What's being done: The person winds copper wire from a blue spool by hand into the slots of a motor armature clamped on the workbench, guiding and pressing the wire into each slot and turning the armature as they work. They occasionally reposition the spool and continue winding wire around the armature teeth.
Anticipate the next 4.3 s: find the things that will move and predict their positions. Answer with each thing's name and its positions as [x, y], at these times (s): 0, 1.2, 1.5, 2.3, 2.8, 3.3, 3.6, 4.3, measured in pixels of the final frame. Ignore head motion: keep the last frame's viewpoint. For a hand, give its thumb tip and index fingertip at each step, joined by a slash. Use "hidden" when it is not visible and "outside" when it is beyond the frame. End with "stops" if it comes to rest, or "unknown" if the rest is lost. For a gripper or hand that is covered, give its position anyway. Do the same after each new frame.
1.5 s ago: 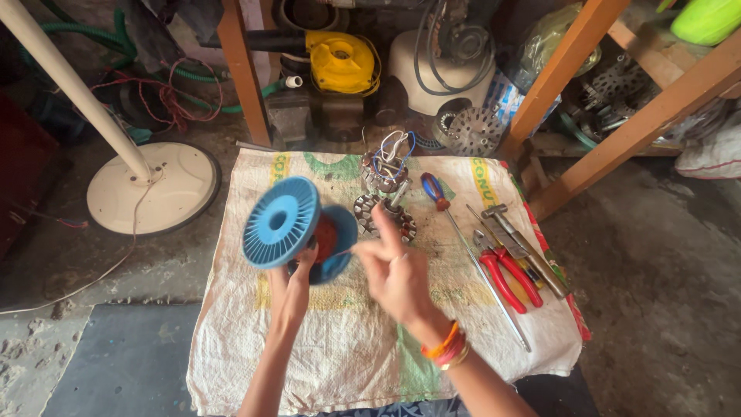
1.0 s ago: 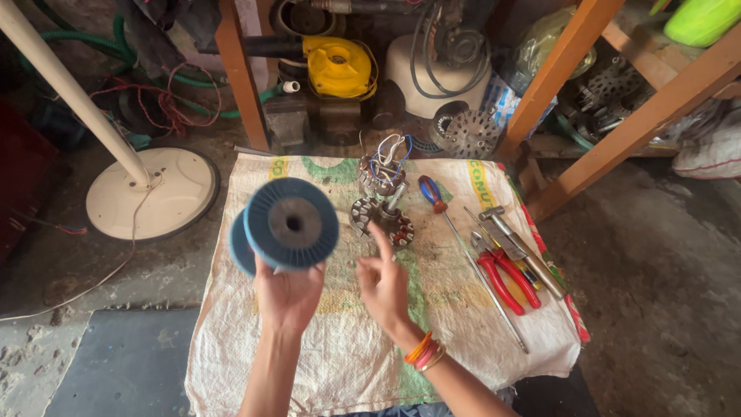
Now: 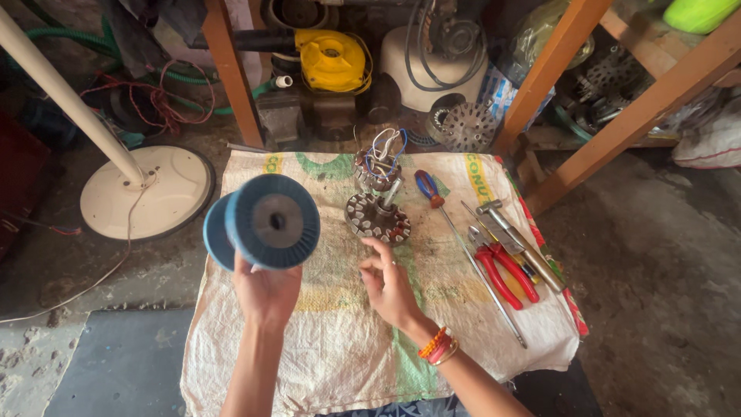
blue spool of copper wire: [264, 225] [278, 234] stops
strand of copper wire: hidden [405, 247] [391, 245] [392, 249] [403, 256] [391, 249] [395, 247] [383, 256]
left hand: [244, 238]/[265, 217] [292, 257]/[274, 229] [315, 298]/[297, 291] [359, 239]/[337, 212] [349, 232]/[331, 209] [350, 228]/[336, 209] [350, 229]/[353, 217] [352, 229]/[352, 218]
right hand: [362, 270]/[366, 236] [408, 247]/[420, 222] [399, 243]/[410, 216] [395, 250]/[409, 226] [410, 248]/[428, 231] [398, 234]/[406, 211] [405, 234]/[407, 226] [390, 261]/[385, 254]

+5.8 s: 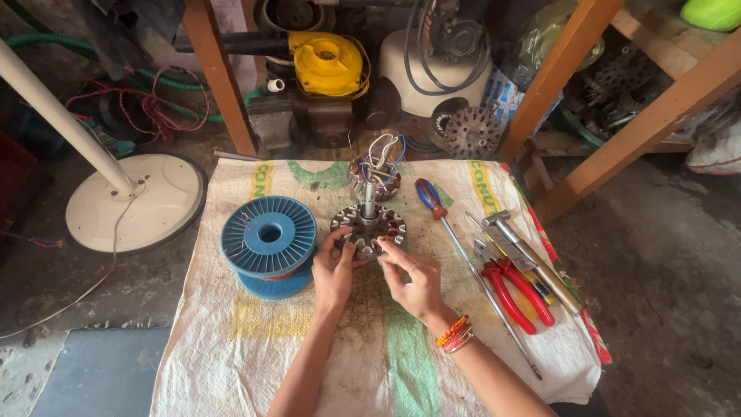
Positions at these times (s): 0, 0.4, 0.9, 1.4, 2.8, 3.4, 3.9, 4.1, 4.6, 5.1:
strand of copper wire: [380, 257] [400, 251] [393, 260] [386, 267] [391, 254] [385, 263] [386, 267] [387, 266] [397, 280] [386, 266]
right hand: [384, 262]/[382, 239] [425, 248]/[438, 230] [411, 244]/[441, 212] [393, 254]/[406, 218] [405, 246]/[416, 219] [391, 264]/[394, 244] [394, 267]/[397, 244] [404, 258]/[406, 236] [416, 248]/[447, 213] [404, 254]/[402, 239]

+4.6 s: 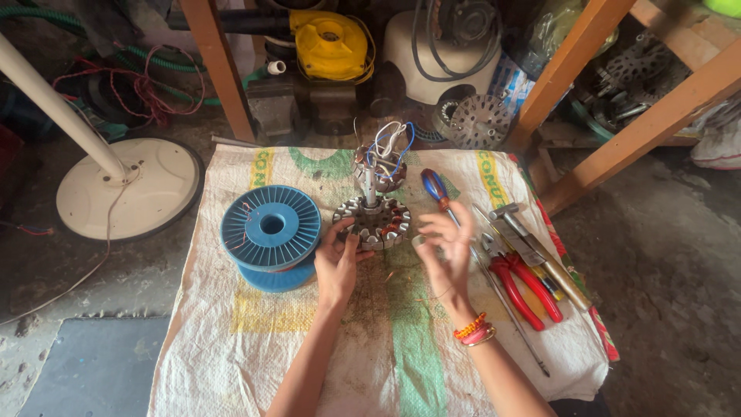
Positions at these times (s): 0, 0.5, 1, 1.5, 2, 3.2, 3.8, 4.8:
strand of copper wire: [399, 272] [388, 258] [410, 253] [392, 258] [390, 271] [396, 249] [396, 264] [387, 257]
right hand: [420, 240]/[452, 205] [406, 246]/[405, 231] [441, 236]/[448, 228] [401, 246]/[416, 214] [416, 237]/[423, 218] [414, 248]/[408, 243] [408, 276]/[413, 276] [394, 254]/[391, 250]

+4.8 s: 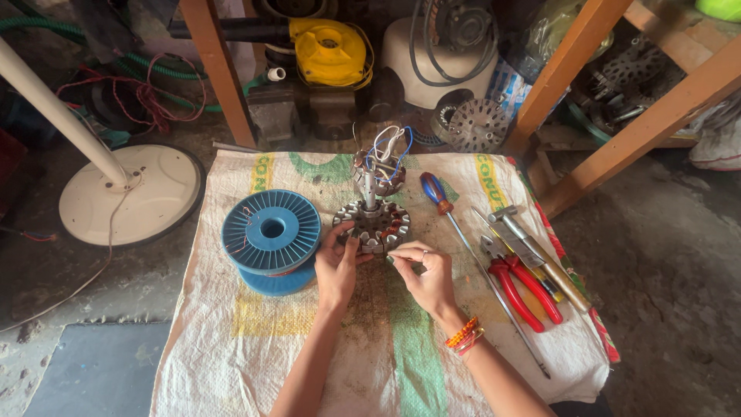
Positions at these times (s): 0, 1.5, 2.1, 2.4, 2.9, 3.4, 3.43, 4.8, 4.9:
strand of copper wire: [387, 261] [388, 265] [379, 267] [382, 267] [422, 259] [396, 253] [396, 253] [406, 252] [405, 252]
right hand: [395, 258]/[392, 253] [397, 259]/[387, 250] [389, 271]/[378, 260] [391, 266]/[381, 257] [467, 238]/[465, 224] [405, 255]/[401, 240] [406, 255]/[401, 241] [414, 248]/[411, 239] [415, 251]/[415, 242]

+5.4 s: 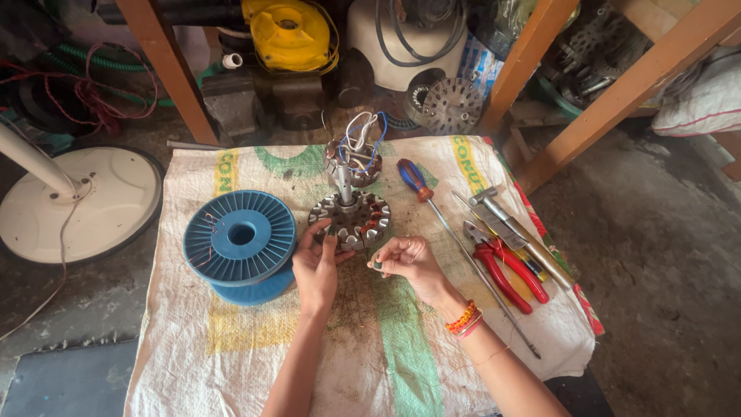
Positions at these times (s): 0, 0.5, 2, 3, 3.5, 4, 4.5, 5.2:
strand of copper wire: [370, 265] [381, 271] [403, 250] [367, 261] [372, 259] [371, 263] [384, 251] [386, 243]
right hand: [380, 265]/[381, 263] [389, 267]/[392, 266] [415, 224]/[413, 200] [373, 262]/[364, 254] [377, 255]/[370, 256] [383, 250]/[374, 247] [398, 240]/[389, 241] [392, 239]/[390, 227]

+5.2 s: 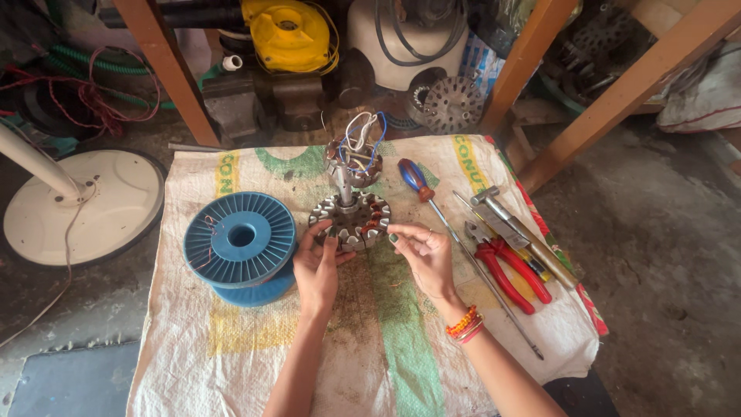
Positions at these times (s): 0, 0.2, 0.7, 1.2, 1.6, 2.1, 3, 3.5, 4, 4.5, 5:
strand of copper wire: [388, 243] [384, 243] [375, 251] [372, 251] [372, 252] [360, 253] [393, 258] [385, 297] stops
right hand: [394, 239]/[391, 227] [396, 240]/[390, 229] [387, 251]/[379, 244] [384, 251]/[371, 244] [383, 256]/[379, 248] [383, 255]/[376, 253] [446, 218]/[455, 208] [397, 238]/[393, 229] [393, 251]/[389, 243] [404, 245]/[397, 241] [424, 226]/[423, 213]

